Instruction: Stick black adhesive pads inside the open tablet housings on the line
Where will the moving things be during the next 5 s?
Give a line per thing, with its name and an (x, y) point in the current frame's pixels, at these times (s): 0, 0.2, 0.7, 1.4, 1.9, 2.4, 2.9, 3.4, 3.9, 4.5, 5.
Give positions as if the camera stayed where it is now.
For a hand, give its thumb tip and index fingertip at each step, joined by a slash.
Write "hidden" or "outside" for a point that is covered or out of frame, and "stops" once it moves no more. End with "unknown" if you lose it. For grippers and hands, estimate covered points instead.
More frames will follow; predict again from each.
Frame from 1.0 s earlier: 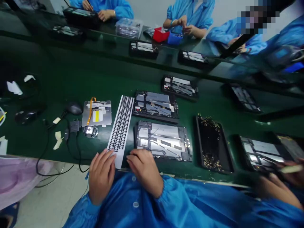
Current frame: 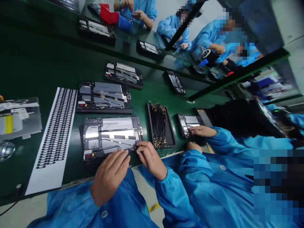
open tablet housing: (112, 136) (112, 136) (112, 136) (112, 136) (112, 136) (115, 146) (102, 97) (102, 99) (101, 98) (101, 98) (99, 102)
open tablet housing: (123, 74) (123, 74) (123, 74) (123, 74) (123, 74) (123, 74) (123, 74) (123, 74) (123, 74) (123, 74) (19, 31)
left hand: (122, 166)/(129, 158) (128, 158)/(132, 152) (128, 158)/(132, 153) (128, 159)/(133, 153) (129, 161)/(133, 154) (92, 172)/(80, 156) (77, 104)/(74, 93) (73, 97)/(66, 90) (73, 97)/(70, 87) (87, 118)/(74, 97) (52, 109)/(46, 99)
right hand: (139, 153)/(136, 153) (136, 153)/(133, 152) (135, 152)/(132, 150) (138, 150)/(135, 149) (137, 158)/(134, 150) (146, 149)/(142, 145) (127, 95)/(124, 96) (123, 85)/(124, 87) (121, 78)/(116, 86) (116, 75)/(115, 77) (135, 41)/(133, 43)

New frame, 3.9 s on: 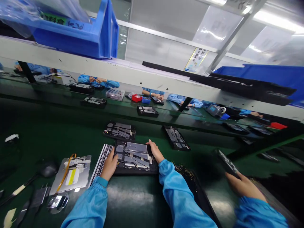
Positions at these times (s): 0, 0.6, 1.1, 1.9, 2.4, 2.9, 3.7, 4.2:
open tablet housing: (119, 131) (119, 131) (109, 128) outside outside outside (136, 221) (140, 218)
left hand: (116, 155)/(115, 146) (123, 174)/(118, 156) (106, 165)/(104, 157) outside/(85, 221) outside outside outside/(115, 224) outside
right hand: (150, 141)/(145, 145) (146, 139)/(145, 139) (160, 123)/(158, 123) (165, 210)/(165, 190) (162, 223)/(165, 198) outside (168, 217)/(167, 207) outside

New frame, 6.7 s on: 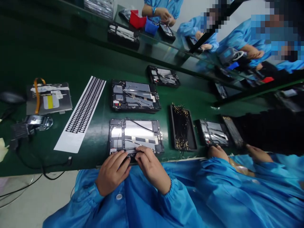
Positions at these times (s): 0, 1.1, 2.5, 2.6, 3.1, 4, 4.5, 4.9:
left hand: (128, 166)/(131, 160) (128, 164)/(131, 159) (68, 156)/(73, 146) (65, 153)/(71, 146) (72, 142)/(75, 131) (148, 161)/(151, 157) stops
right hand: (137, 159)/(135, 159) (135, 158)/(133, 157) (93, 154)/(89, 152) (78, 145)/(76, 144) (75, 137)/(77, 137) (156, 155)/(153, 154) (159, 155)/(156, 154) (159, 155)/(156, 153)

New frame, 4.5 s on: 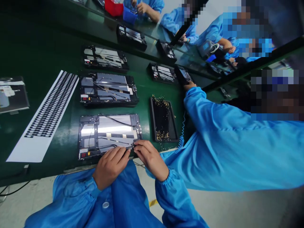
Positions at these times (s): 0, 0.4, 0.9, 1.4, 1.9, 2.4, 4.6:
open tablet housing: (105, 58) (105, 58) (105, 58) (105, 58) (105, 58) (105, 58) outside
left hand: (127, 158)/(130, 151) (126, 158)/(128, 153) (127, 155)/(129, 150) (127, 157)/(130, 150) (127, 156)/(131, 151) (124, 160)/(128, 152) outside
right hand: (135, 151)/(132, 150) (135, 151)/(133, 149) (136, 151)/(134, 150) (135, 150)/(133, 149) (135, 151)/(131, 148) (135, 157)/(129, 150) outside

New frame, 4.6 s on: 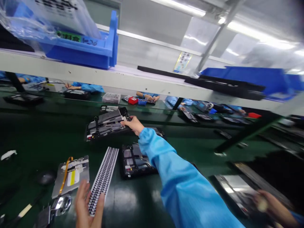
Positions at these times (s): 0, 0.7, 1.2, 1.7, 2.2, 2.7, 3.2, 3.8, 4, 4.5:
white sheet of black adhesive pads: (104, 179) (104, 179) (104, 179) (104, 179) (104, 179) (104, 179) (104, 186) (101, 189) stops
open tablet housing: (107, 124) outside (173, 184) (173, 184) outside (158, 216) stops
open tablet housing: (158, 132) (158, 132) (145, 132) (148, 121) (147, 160) stops
right hand: (121, 122)/(127, 117) (181, 208)/(180, 197) (157, 128)/(158, 128) (161, 123)/(160, 124) outside/(201, 225) outside/(177, 219) (96, 222)/(96, 222) outside outside outside

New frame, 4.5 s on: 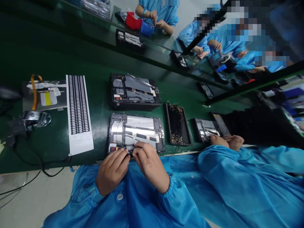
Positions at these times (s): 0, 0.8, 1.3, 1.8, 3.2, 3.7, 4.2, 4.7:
left hand: (126, 163)/(131, 157) (127, 163)/(133, 154) (126, 162)/(130, 156) (127, 162)/(131, 156) (83, 155)/(88, 143) (80, 142)/(79, 130) (90, 142)/(91, 132) (146, 159)/(150, 155)
right hand: (134, 154)/(132, 154) (139, 156)/(135, 152) (139, 156)/(136, 154) (137, 155)/(136, 153) (116, 154)/(113, 146) (84, 132)/(85, 131) (164, 151)/(162, 153) (157, 151)/(154, 152)

